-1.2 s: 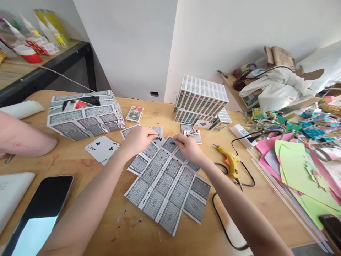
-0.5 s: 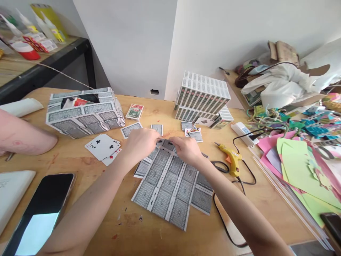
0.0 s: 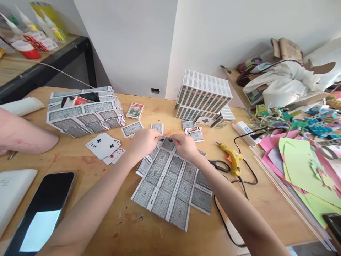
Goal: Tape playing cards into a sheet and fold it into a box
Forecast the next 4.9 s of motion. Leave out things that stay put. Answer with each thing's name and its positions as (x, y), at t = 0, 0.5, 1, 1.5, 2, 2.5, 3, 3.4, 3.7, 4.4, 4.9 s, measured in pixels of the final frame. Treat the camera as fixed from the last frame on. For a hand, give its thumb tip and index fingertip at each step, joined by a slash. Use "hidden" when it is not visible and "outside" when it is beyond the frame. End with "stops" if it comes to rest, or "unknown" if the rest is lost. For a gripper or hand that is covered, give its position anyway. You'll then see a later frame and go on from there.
sheet of taped playing cards: (168, 180) (167, 176) (170, 178) (172, 178) (174, 179) (171, 178) (164, 179) (157, 168) stops
left hand: (160, 137)/(163, 141) (154, 134)/(160, 134) (155, 135)/(160, 135) (153, 138)/(158, 139) (154, 139)/(157, 142) (157, 139)/(159, 140) (148, 134)/(153, 135) (155, 139)/(154, 128) (158, 144)/(156, 132) (157, 142)/(157, 131) (156, 135)/(153, 122)
right hand: (174, 140)/(169, 141) (172, 137)/(166, 138) (171, 138)/(164, 139) (169, 139)/(163, 141) (168, 140)/(162, 141) (170, 138)/(166, 141) (168, 148)/(168, 144) (175, 143)/(175, 143) (177, 141)/(178, 145) unknown

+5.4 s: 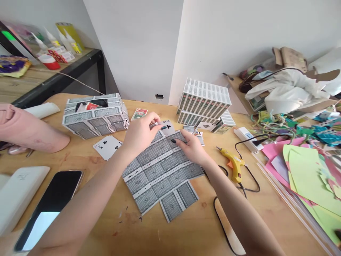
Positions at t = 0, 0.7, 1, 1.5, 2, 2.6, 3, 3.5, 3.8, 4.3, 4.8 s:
sheet of taped playing cards: (160, 168) (159, 172) (159, 172) (159, 173) (161, 177) (154, 167) (150, 170) (150, 171) stops
left hand: (162, 126)/(160, 124) (159, 127)/(157, 127) (157, 126)/(155, 127) (161, 127)/(164, 129) (164, 133)/(170, 136) (161, 145)/(162, 136) (162, 149)/(163, 139) (162, 150)/(164, 139) unknown
right hand: (176, 140)/(175, 140) (176, 143)/(177, 145) (175, 143)/(176, 144) (175, 142)/(176, 144) (176, 142)/(174, 145) (174, 145)/(174, 144) (172, 155)/(172, 152) (171, 170)/(171, 167) (174, 173)/(174, 171) (178, 174)/(177, 172) (180, 175)/(177, 172)

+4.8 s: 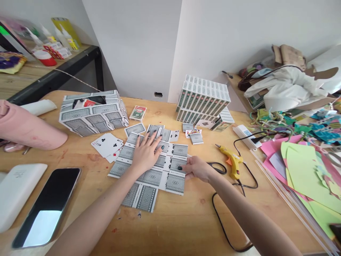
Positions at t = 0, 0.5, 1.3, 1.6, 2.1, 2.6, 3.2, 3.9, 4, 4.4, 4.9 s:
sheet of taped playing cards: (151, 169) (156, 178) (163, 182) (162, 181) (162, 185) (166, 187) (168, 190) (170, 190) (170, 191) (168, 189) (167, 191)
left hand: (161, 148)/(162, 137) (152, 158)/(147, 148) (156, 137)/(156, 139) (157, 136)/(158, 139) (158, 139)/(159, 143) (160, 141)/(161, 143) (157, 144)/(156, 149) (159, 143)/(161, 142) (160, 143)/(158, 143) (154, 144)/(155, 143) (158, 140)/(160, 142)
right hand: (178, 172)/(176, 169) (181, 147)/(175, 143) (179, 142)/(171, 140) (178, 140)/(169, 138) (176, 143)/(165, 141) (172, 145)/(166, 146) (169, 150)/(167, 151) (171, 143)/(166, 144) (171, 144)/(167, 142) (172, 153)/(173, 141) (171, 154)/(171, 142)

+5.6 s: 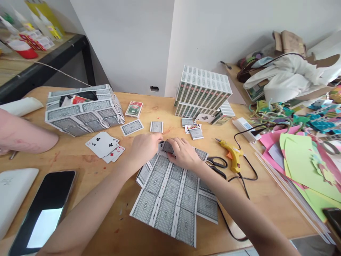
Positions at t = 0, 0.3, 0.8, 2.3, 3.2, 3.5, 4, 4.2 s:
sheet of taped playing cards: (170, 190) (170, 190) (171, 188) (158, 163) (157, 168) (158, 167) (154, 171) (154, 171)
left hand: (158, 139)/(162, 140) (158, 140)/(164, 141) (153, 147)/(162, 145) (136, 151)/(131, 147) (144, 158)/(144, 151) (145, 158)/(145, 150) (146, 138)/(147, 124) (157, 130)/(158, 130)
right hand: (170, 153)/(166, 142) (169, 154)/(166, 143) (170, 151)/(164, 145) (184, 139)/(186, 145) (182, 143)/(180, 145) (180, 142)/(177, 143) (176, 141)/(176, 142) (173, 139)/(174, 142)

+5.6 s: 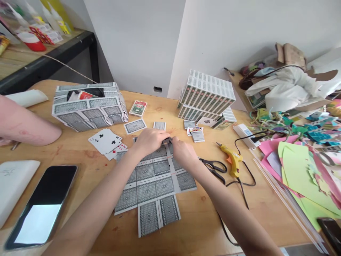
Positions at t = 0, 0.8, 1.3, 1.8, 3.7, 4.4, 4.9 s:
sheet of taped playing cards: (154, 181) (152, 179) (152, 178) (152, 177) (154, 167) (157, 167) (155, 141)
left hand: (164, 138)/(170, 140) (157, 139)/(164, 140) (158, 134)/(163, 130) (133, 161)/(131, 154) unknown
right hand: (176, 146)/(173, 146) (177, 151)/(172, 147) (172, 147)/(173, 148) (176, 151)/(174, 155) (185, 155)/(185, 144) (186, 155)/(180, 147) unknown

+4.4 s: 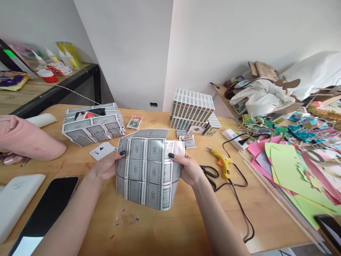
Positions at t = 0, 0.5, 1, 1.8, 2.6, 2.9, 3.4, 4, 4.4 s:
sheet of taped playing cards: (149, 169) (148, 148) (148, 144) (149, 145) (148, 145) (149, 145) (146, 148) (164, 174) (158, 173)

